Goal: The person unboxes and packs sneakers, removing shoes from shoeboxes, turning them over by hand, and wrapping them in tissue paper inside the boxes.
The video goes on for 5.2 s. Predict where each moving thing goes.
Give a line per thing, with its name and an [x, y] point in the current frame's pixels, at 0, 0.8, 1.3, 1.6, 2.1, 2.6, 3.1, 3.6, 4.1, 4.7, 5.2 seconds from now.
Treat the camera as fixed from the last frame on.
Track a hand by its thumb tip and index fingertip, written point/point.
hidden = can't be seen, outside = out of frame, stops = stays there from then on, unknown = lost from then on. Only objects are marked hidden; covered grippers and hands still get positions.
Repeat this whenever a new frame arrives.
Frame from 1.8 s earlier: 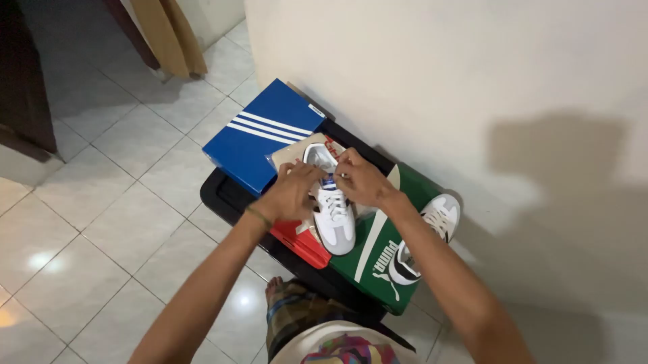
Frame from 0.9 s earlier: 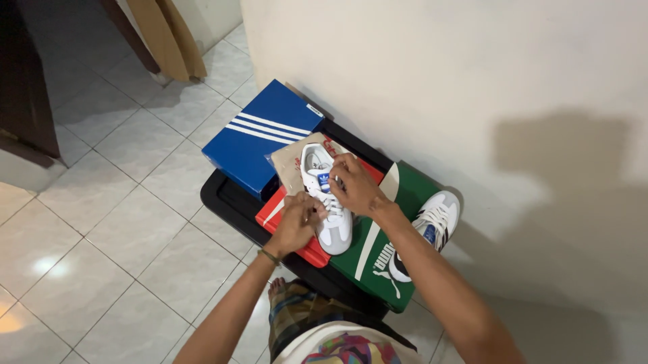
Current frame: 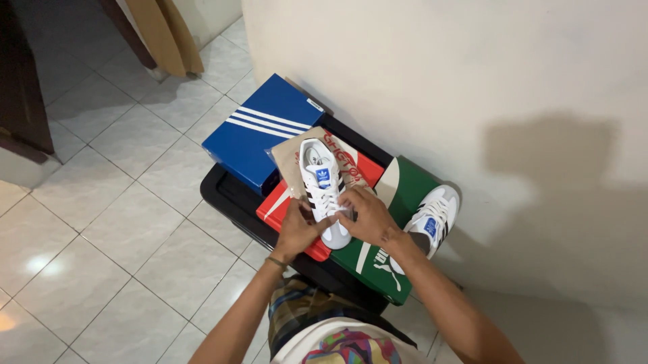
white sneaker with black stripes: [324, 192] [324, 193] [317, 188] [320, 186] [317, 185] [320, 177] [321, 170] [331, 163] [343, 145] [358, 143] [394, 138]
left hand: [333, 220]/[308, 211] [329, 217]/[305, 202] [295, 195]/[302, 171] [294, 191]/[295, 180] [297, 192]/[293, 188] [290, 185]/[296, 167] [339, 193]/[299, 161] [319, 172]/[314, 149] [327, 170]/[319, 136] [343, 169]/[333, 127] [369, 172]/[365, 181]
right hand: [337, 217]/[341, 202] [334, 219]/[351, 190] [349, 175]/[345, 172] [343, 174]/[338, 170] [349, 179]/[342, 171] [338, 188]/[353, 171] [339, 168]/[335, 163] [337, 169]/[345, 164] [350, 165]/[363, 156] [355, 176]/[376, 149] [381, 169]/[403, 159]

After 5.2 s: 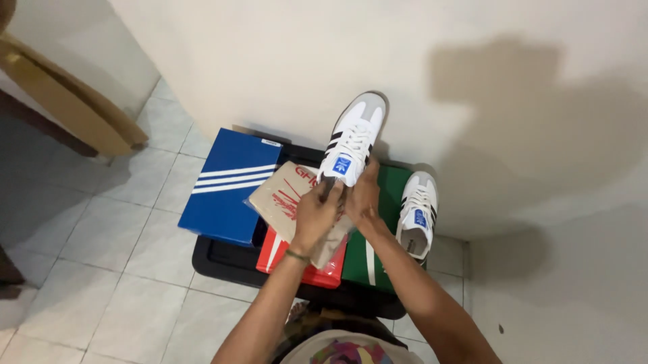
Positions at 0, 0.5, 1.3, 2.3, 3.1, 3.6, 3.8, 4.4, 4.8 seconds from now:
white sneaker with black stripes: [350, 144] [329, 160] [332, 178] [338, 188] [351, 203] [355, 213] [357, 213] [372, 213] [372, 213]
white sneaker with black stripes: [417, 214] [417, 214] [417, 214] [417, 214] [417, 214] [386, 223] [390, 220] [399, 224] [415, 217]
beige packet with red print in clear plastic: [290, 202] [290, 202] [290, 202] [290, 202] [290, 202] [290, 202] [290, 202] [290, 202] [297, 219]
left hand: [340, 188]/[339, 195] [302, 168]/[311, 165] [303, 174]/[316, 172] [316, 177]/[307, 171] [312, 202]/[326, 178] [342, 222]/[339, 202] [343, 225]/[337, 213] [346, 228]/[341, 215] [286, 212]/[282, 211]
right hand: [349, 176]/[367, 158] [386, 157]/[377, 147] [378, 155]/[371, 156] [378, 181]/[378, 181] [397, 161]/[391, 167] [396, 181]/[402, 175] [394, 214]/[408, 196] [403, 235]/[414, 198] [318, 194]/[328, 185]

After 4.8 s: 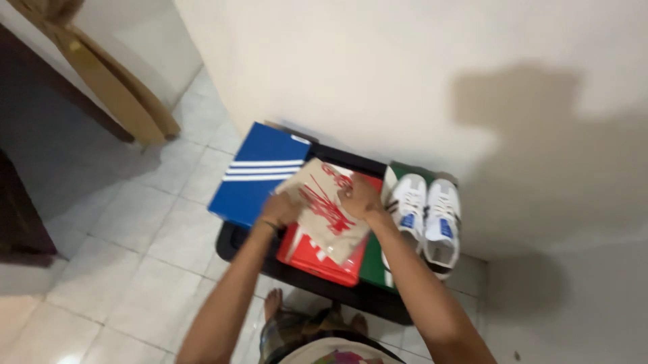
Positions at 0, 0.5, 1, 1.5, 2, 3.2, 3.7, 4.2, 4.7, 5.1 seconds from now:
white sneaker with black stripes: [407, 212] [407, 212] [407, 212] [407, 212] [407, 212] [407, 212] [407, 212] [407, 212] [394, 207] [381, 172]
beige packet with red print in clear plastic: [324, 207] [291, 194] [311, 227] stops
blue Adidas shoebox: [260, 174] [260, 174] [250, 165] [245, 156] [276, 175] stops
white tissue paper: hidden hidden hidden [237, 156] [237, 156] [278, 152] [287, 155] [295, 167] [299, 171] [301, 172]
left hand: [306, 203]/[301, 202] [295, 183]/[301, 176] [241, 167]/[224, 154] [275, 153]/[284, 145] [289, 189]/[293, 187] [307, 188]/[310, 169] [303, 211]/[318, 191] [325, 214]/[327, 192] [326, 214]/[328, 193] [318, 195]/[323, 194]
right hand: [340, 188]/[350, 180] [337, 197]/[345, 202] [262, 176]/[279, 164] [313, 135]/[316, 146] [336, 184]/[361, 175] [314, 155]/[333, 151] [293, 166]/[307, 166] [420, 232]/[427, 227] [367, 238]/[382, 234] [357, 205]/[368, 206]

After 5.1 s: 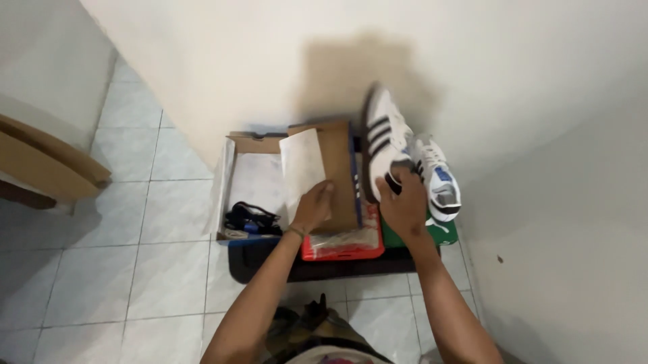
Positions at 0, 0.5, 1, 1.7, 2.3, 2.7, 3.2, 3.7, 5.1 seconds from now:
white sneaker with black stripes: [387, 144] [267, 157] [259, 171] [262, 180] [264, 180] [259, 179] [255, 172] stops
white sneaker with black stripes: [437, 179] [437, 179] [437, 179] [437, 179] [437, 179] [437, 179] [409, 163] [434, 172] [256, 185]
white tissue paper: [302, 172] [298, 171] [295, 174] [302, 173] [298, 172] [297, 175] [290, 166] [306, 171] [315, 180]
left hand: [327, 188]/[328, 186] [255, 156]/[278, 165] [267, 173]/[266, 178] [275, 181]/[265, 186] [277, 175]/[270, 186] [277, 176]/[251, 167] [325, 210]/[320, 180] [324, 192]/[320, 177] [238, 180]/[231, 159]
right hand: [378, 182]/[387, 179] [282, 189]/[283, 187] [300, 190]/[328, 168] [318, 186]/[324, 169] [315, 185]/[321, 183] [311, 194]/[329, 164] [400, 169]/[422, 162] [422, 184]/[446, 188] [244, 189]/[272, 179]

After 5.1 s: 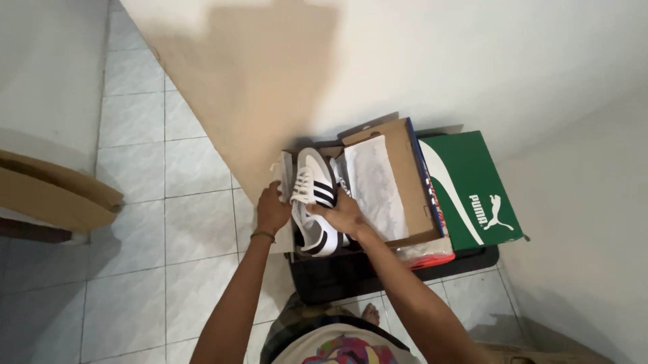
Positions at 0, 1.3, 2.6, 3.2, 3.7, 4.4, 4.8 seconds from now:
white sneaker with black stripes: [341, 182] [341, 182] [341, 182] [341, 182] [331, 188] [310, 179] [301, 179]
white sneaker with black stripes: [315, 200] [305, 205] [315, 200] [354, 181] [365, 184] [351, 183] [331, 191]
left hand: [292, 197]/[281, 176] [290, 206]/[286, 200] [292, 204]/[289, 203] [317, 201]/[308, 190] [336, 191]/[322, 203] [317, 207]/[297, 174] [317, 216]/[311, 190]
right hand: [310, 208]/[328, 192] [302, 204]/[319, 189] [329, 201]/[335, 192] [378, 171]/[358, 169] [379, 175]/[366, 174] [353, 172]/[364, 169] [329, 178]/[349, 165]

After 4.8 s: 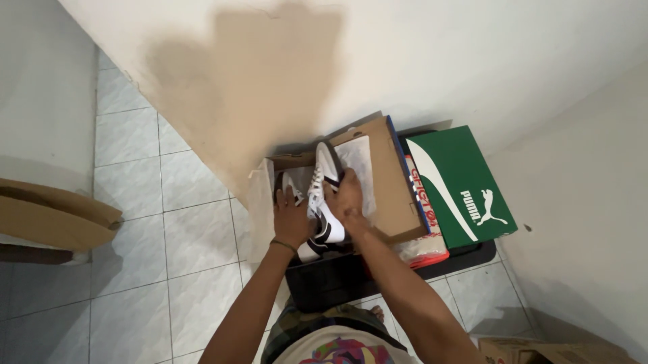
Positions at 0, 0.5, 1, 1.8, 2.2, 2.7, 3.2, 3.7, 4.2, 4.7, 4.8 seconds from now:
white sneaker with black stripes: [291, 192] [295, 189] [291, 220] [291, 220] [291, 220] [291, 220] [291, 220] [291, 220] [291, 220] hidden hidden
white sneaker with black stripes: [326, 197] [333, 200] [334, 201] [335, 198] [327, 222] [318, 254] [318, 254] [318, 254] [318, 254] hidden hidden
white tissue paper: [356, 167] [356, 167] [350, 183] [364, 189] [329, 183] [321, 192] [323, 194] [310, 205] [305, 207] [320, 198] [322, 201]
left hand: [314, 221]/[307, 196] [319, 224]/[309, 203] [350, 228]/[331, 190] [360, 250]/[352, 204] [308, 210]/[308, 203] [270, 202]/[267, 224] [254, 221]/[268, 221] [249, 184]/[237, 188] [226, 203]/[234, 200] [355, 195]/[352, 185] [345, 197]/[343, 178]
right hand: [325, 183]/[343, 168] [328, 187]/[346, 173] [354, 187]/[377, 166] [374, 195]/[383, 196] [315, 207]/[317, 202] [307, 209]/[317, 176] [310, 218]/[319, 192] [330, 194]/[331, 184] [347, 187]/[346, 172] [381, 176]/[385, 159] [387, 176]/[391, 157]

